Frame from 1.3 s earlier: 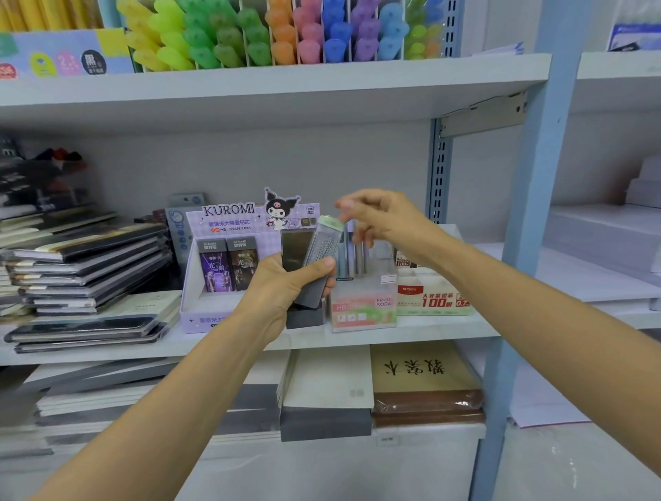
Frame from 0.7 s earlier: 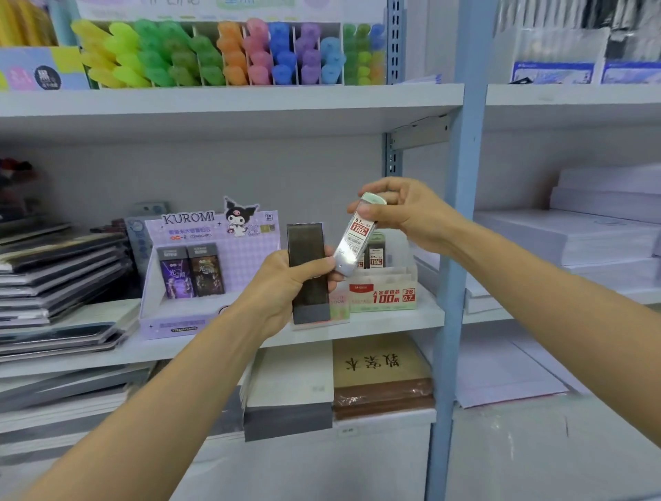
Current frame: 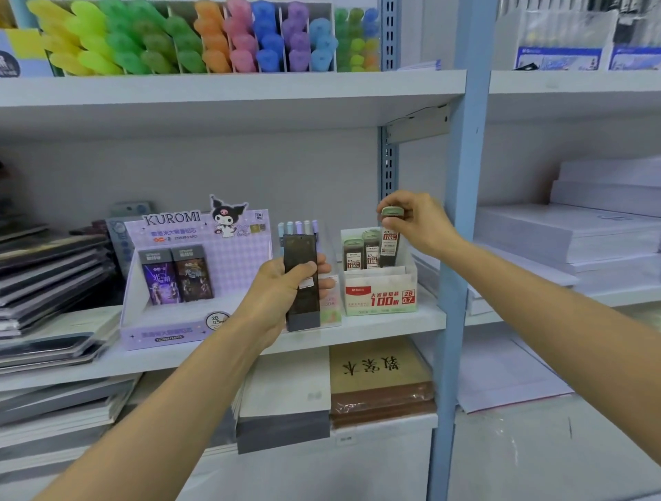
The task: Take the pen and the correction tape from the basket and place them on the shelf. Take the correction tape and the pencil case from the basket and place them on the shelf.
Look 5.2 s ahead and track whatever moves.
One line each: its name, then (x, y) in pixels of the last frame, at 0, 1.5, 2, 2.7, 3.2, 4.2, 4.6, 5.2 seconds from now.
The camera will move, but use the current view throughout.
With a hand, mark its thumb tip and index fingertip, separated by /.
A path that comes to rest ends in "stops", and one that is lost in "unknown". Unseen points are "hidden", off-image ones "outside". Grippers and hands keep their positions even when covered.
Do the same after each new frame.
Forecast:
green-capped lead refill case: (389, 237) (374, 249) (374, 249) (374, 249) (374, 249) (374, 249) (374, 249) hidden
dark case with purple holographic print: (302, 281) (211, 265) (185, 298) (172, 272) (150, 280) (150, 286) (148, 291) hidden
left hand: (312, 262)/(322, 261) (186, 266)/(191, 259) (172, 290)/(171, 268) (151, 372)/(160, 328) (141, 373)/(159, 328) (149, 370)/(158, 323) outside outside
right hand: (383, 220)/(376, 210) (227, 247)/(237, 247) (169, 273)/(160, 247) (180, 257)/(177, 244) (146, 263)/(139, 253) (156, 279)/(144, 246) (228, 466)/(219, 470) outside

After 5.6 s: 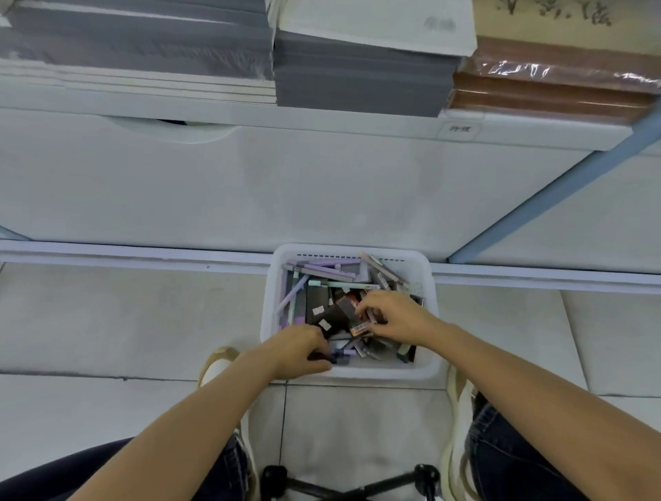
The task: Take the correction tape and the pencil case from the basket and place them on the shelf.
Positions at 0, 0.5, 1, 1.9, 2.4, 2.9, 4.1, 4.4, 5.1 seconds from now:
dark case with brown holographic print: hidden hidden (327, 324) (314, 336) (310, 332) (290, 325) (351, 112) hidden hidden
green-capped lead refill case: hidden hidden (391, 333) (320, 296) (311, 292) (287, 290) outside hidden hidden
green-capped lead refill case: hidden hidden hidden hidden (334, 287) (309, 279) outside hidden hidden
left hand: (333, 361)/(329, 354) (335, 355)/(331, 350) (343, 311)/(338, 306) (331, 301)/(331, 300) (323, 288)/(329, 290) (296, 282)/(301, 283) unknown
right hand: (364, 326)/(355, 313) (390, 341)/(399, 325) (397, 326)/(390, 310) (370, 301)/(363, 290) (345, 267)/(335, 267) (345, 312)/(343, 308) (398, 48)/(388, 65) unknown

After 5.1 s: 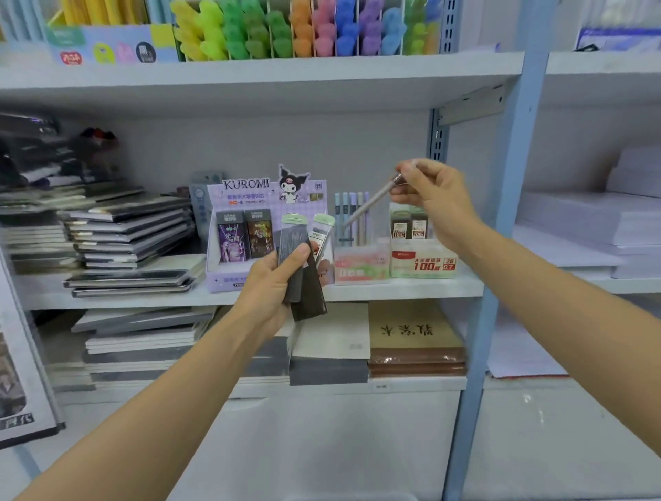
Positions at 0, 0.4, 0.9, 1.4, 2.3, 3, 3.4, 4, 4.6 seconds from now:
dark case with brown holographic print: (309, 287) (316, 254) (314, 255) (316, 254) (296, 257) (306, 252) (342, 254) (344, 254) (337, 252)
green-capped lead refill case: (292, 258) (302, 225) (304, 226) (305, 226) (286, 228) (316, 237) (350, 239) (352, 240) (346, 238)
green-capped lead refill case: (318, 238) (324, 210) (326, 212) (327, 212) (329, 214) (419, 184) (430, 214) (442, 210) (423, 226)
left hand: (309, 247)/(316, 247) (316, 215)/(322, 218) (316, 217)/(323, 218) (318, 218)/(324, 220) (300, 219)/(308, 222) (333, 228)/(325, 228) (366, 230)/(358, 230) (365, 230)/(361, 233) (358, 228)/(354, 230)
right hand: (403, 169)/(394, 172) (384, 183)/(380, 188) (369, 186)/(364, 187) (372, 192)/(368, 194) (335, 193)/(335, 189) (424, 155)/(420, 158) (433, 194)/(428, 194) (449, 189)/(443, 192) (418, 213)/(420, 196)

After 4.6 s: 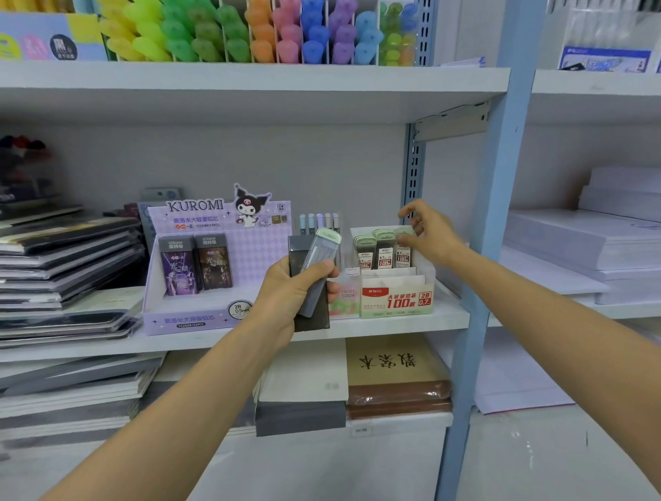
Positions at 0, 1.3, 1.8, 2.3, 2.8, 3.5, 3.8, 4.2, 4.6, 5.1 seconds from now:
dark case with brown holographic print: (308, 287) (341, 285) (333, 285) (328, 287) (318, 273) (239, 241) (216, 259) stops
green-capped lead refill case: (318, 272) (419, 226) (412, 237) (408, 253) stops
left hand: (331, 259)/(327, 260) (355, 265)/(362, 265) (348, 267)/(345, 262) (346, 271)/(340, 265) (320, 277)/(324, 269) (208, 345)/(202, 296) (188, 350)/(193, 304) (186, 354)/(189, 308) (186, 355)/(190, 306) (221, 482)/(239, 458)
right hand: (397, 237)/(399, 218) (431, 209)/(426, 188) (416, 218)/(406, 209) (392, 218)/(385, 208) (321, 214)/(326, 239) (238, 216)/(238, 213) (209, 231)/(207, 224) (197, 238)/(195, 226) (208, 248)/(205, 234) (237, 431)/(238, 444)

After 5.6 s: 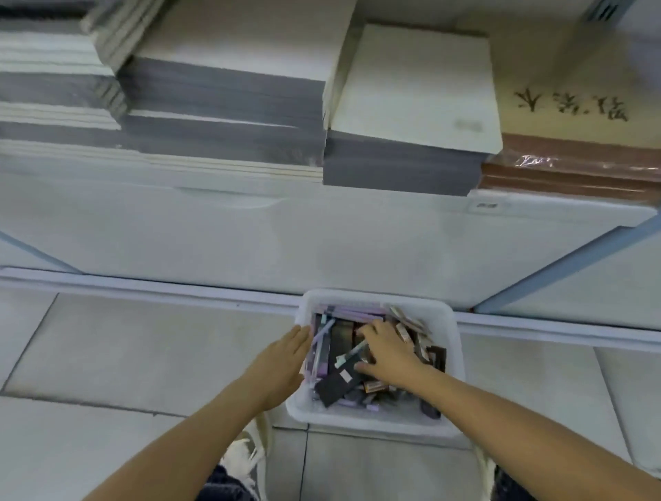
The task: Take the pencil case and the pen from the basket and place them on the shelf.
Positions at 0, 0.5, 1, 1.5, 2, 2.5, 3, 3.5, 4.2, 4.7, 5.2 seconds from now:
pastel light-blue pen: (352, 353) (374, 338) (358, 320) (289, 340) (297, 342) (329, 330) (333, 351) hidden hidden hidden hidden
dark case with orange print: (339, 381) (341, 372) (313, 324) (280, 318) (292, 319) (312, 289) (299, 258) (139, 78) hidden hidden hidden
dark case with purple holographic print: (342, 339) (342, 339) (342, 339) (342, 339) (348, 347) (367, 339) (394, 316) hidden hidden hidden hidden
dark case with purple holographic print: hidden hidden hidden hidden (343, 352) (340, 310) (341, 283) (285, 151) hidden outside outside
left hand: (306, 369)/(312, 325) (332, 350)/(331, 334) (319, 334)/(320, 337) (294, 325)/(297, 335) (304, 327)/(308, 336) (329, 287)/(347, 293) (349, 251)/(364, 259) (305, 80)/(312, 97) unknown
right hand: (355, 362)/(359, 336) (354, 367)/(356, 354) (360, 326)/(354, 324) (346, 338)/(355, 334) (357, 334)/(355, 339) (360, 294)/(349, 290) (366, 240)/(375, 206) (449, 209)/(366, 128) unknown

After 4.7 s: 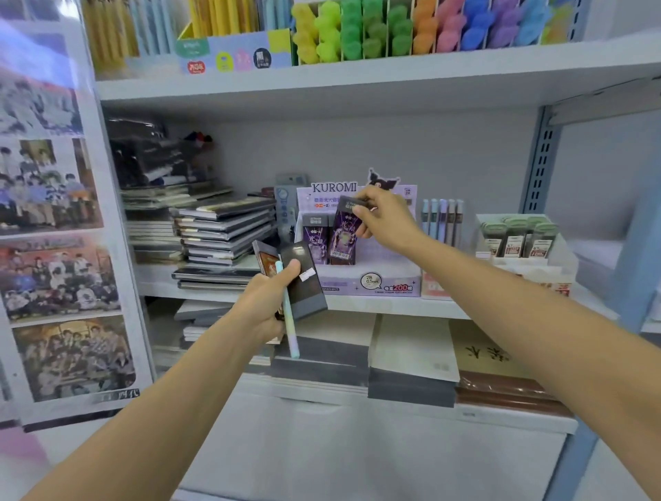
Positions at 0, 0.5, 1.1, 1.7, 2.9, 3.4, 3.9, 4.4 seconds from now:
pastel light-blue pen: (287, 309) (281, 306) (328, 319) (368, 320) (461, 311) (461, 297) (465, 308) (415, 296)
dark case with orange print: (268, 263) (260, 260) (303, 266) (355, 253) (445, 255) (453, 250) (468, 259) (414, 251)
dark case with purple holographic print: (303, 281) (296, 279) (343, 289) (429, 303) (557, 228) (514, 243) (517, 278) (460, 261)
left hand: (302, 263)/(308, 275) (294, 259)/(300, 270) (334, 267)/(347, 273) (385, 270)/(379, 274) (466, 256)/(474, 271) (481, 257)/(482, 260) (499, 273)/(494, 279) (441, 265)/(437, 272)
right hand: (357, 208)/(353, 204) (347, 217)/(343, 210) (341, 282)/(344, 262) (429, 286)/(427, 277) (585, 200)/(586, 195) (533, 216)/(531, 210) (494, 237)/(481, 220) (463, 231)/(458, 216)

